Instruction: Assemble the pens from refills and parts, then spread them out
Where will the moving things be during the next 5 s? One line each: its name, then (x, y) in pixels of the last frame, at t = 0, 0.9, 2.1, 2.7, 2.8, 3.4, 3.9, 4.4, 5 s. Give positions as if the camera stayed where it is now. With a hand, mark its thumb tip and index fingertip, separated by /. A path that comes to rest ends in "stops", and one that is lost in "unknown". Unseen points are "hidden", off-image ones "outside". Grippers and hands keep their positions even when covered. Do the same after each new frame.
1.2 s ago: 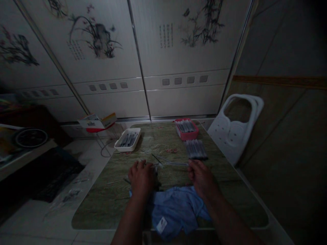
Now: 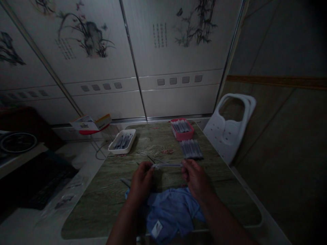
clear gel pen: (170, 165) (168, 168) (163, 176) (160, 171) (161, 172) (196, 151) (194, 150) (182, 151) hidden
left hand: (153, 168)/(153, 167) (155, 170)/(154, 167) (154, 166)/(153, 164) (145, 164)/(142, 162) (146, 163)/(143, 161) (136, 163)/(134, 161) (127, 165)/(126, 163) (120, 167)/(121, 166) (117, 169)/(118, 168)

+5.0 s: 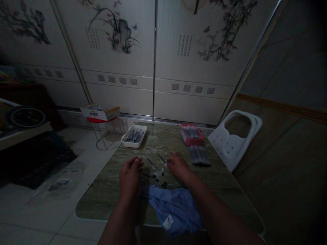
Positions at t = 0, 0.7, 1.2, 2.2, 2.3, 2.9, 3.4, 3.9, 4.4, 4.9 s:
clear pen barrel: hidden hidden hidden (171, 158) (178, 156) (170, 160) (163, 169) (160, 168) (147, 164) (149, 166)
black ink refill: (161, 158) (161, 158) (161, 158) (148, 160) (146, 159) (148, 159) (154, 159) (151, 159) (165, 161) (178, 161)
left hand: (139, 159)/(137, 158) (136, 159)/(135, 159) (135, 160)/(134, 159) (153, 162)/(154, 166) (151, 161)/(151, 165) (151, 161)/(153, 162) (157, 163)/(161, 162) (152, 162)/(155, 159) (151, 163)/(149, 159) (152, 168)/(154, 162)

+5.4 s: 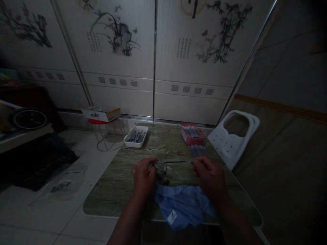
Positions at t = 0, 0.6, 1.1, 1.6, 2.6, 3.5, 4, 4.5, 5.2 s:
clear pen barrel: (154, 163) (161, 166) (163, 165) (162, 163) (144, 163) (156, 164) (156, 164) (157, 164) (158, 163)
black ink refill: (177, 162) (170, 164) hidden hidden hidden hidden hidden hidden hidden
left hand: (155, 167)/(158, 161) (162, 170)/(167, 165) (163, 170)/(167, 160) (162, 162)/(163, 161) (144, 163)/(145, 162) (152, 161)/(153, 162) (154, 161)/(154, 163) stops
right hand: (195, 161)/(193, 167) (176, 167)/(171, 166) (174, 166)/(171, 165) (174, 162)/(172, 161) (171, 182)/(170, 182) (168, 169)/(167, 170) (167, 169)/(166, 171) (166, 169)/(166, 167) (168, 160)/(168, 171)

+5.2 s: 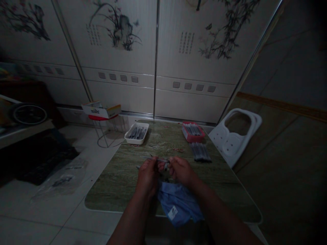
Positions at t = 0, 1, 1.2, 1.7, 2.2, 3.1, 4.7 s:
clear pen barrel: (160, 160) (160, 160) (162, 160) (164, 161) (166, 161) (171, 163) (187, 159)
left hand: (157, 158)/(157, 158) (158, 158)/(158, 158) (159, 158)/(160, 159) (162, 158)/(162, 159) (164, 159)/(163, 157) (169, 161)/(168, 159) (168, 161)/(163, 158)
right hand: (170, 157)/(170, 167) (171, 160)/(172, 165) (173, 159)/(173, 168) (175, 160)/(175, 169) (175, 160)/(177, 168) (182, 159)/(180, 169) (200, 158)/(194, 164)

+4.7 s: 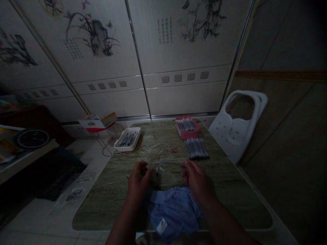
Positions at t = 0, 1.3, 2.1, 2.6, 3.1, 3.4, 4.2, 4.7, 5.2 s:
clear pen barrel: (173, 163) (161, 175) (166, 175) (175, 166) (188, 145) (190, 145) (193, 146) (197, 146) hidden
left hand: (153, 168)/(149, 165) (149, 166)/(150, 169) (155, 165)/(155, 164) (177, 167)/(176, 170) (192, 149)/(190, 153) (190, 146)/(190, 149) (192, 146)/(189, 144) (179, 161)/(176, 160) (135, 181)/(134, 179)
right hand: (186, 161)/(182, 168) (165, 181)/(162, 176) (168, 180)/(163, 176) (178, 179)/(177, 165) (217, 152)/(211, 155) (214, 153)/(210, 157) (212, 153)/(207, 157) (201, 157)/(199, 165) (178, 175)/(180, 179)

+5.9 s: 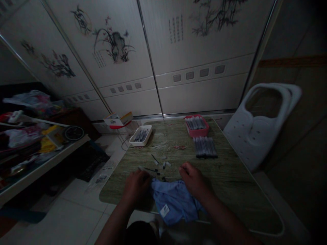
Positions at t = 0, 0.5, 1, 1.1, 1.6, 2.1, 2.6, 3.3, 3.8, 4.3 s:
clear pen barrel: (141, 171) (147, 169) (153, 167) (162, 169) (170, 170) (164, 166) (127, 163) (125, 162) (129, 162) (140, 162)
black ink refill: (150, 169) (150, 169) (150, 169) (150, 169) (150, 169) (150, 169) (150, 169) (143, 172) (146, 163) (150, 166)
right hand: (180, 170)/(180, 173) (180, 169)/(180, 172) (179, 169)/(178, 171) (174, 173)/(173, 171) (178, 169)/(178, 171) (177, 167)/(176, 170) (172, 175)/(172, 176) (142, 178)/(142, 176) (142, 171)/(144, 171) (148, 174)/(149, 173)

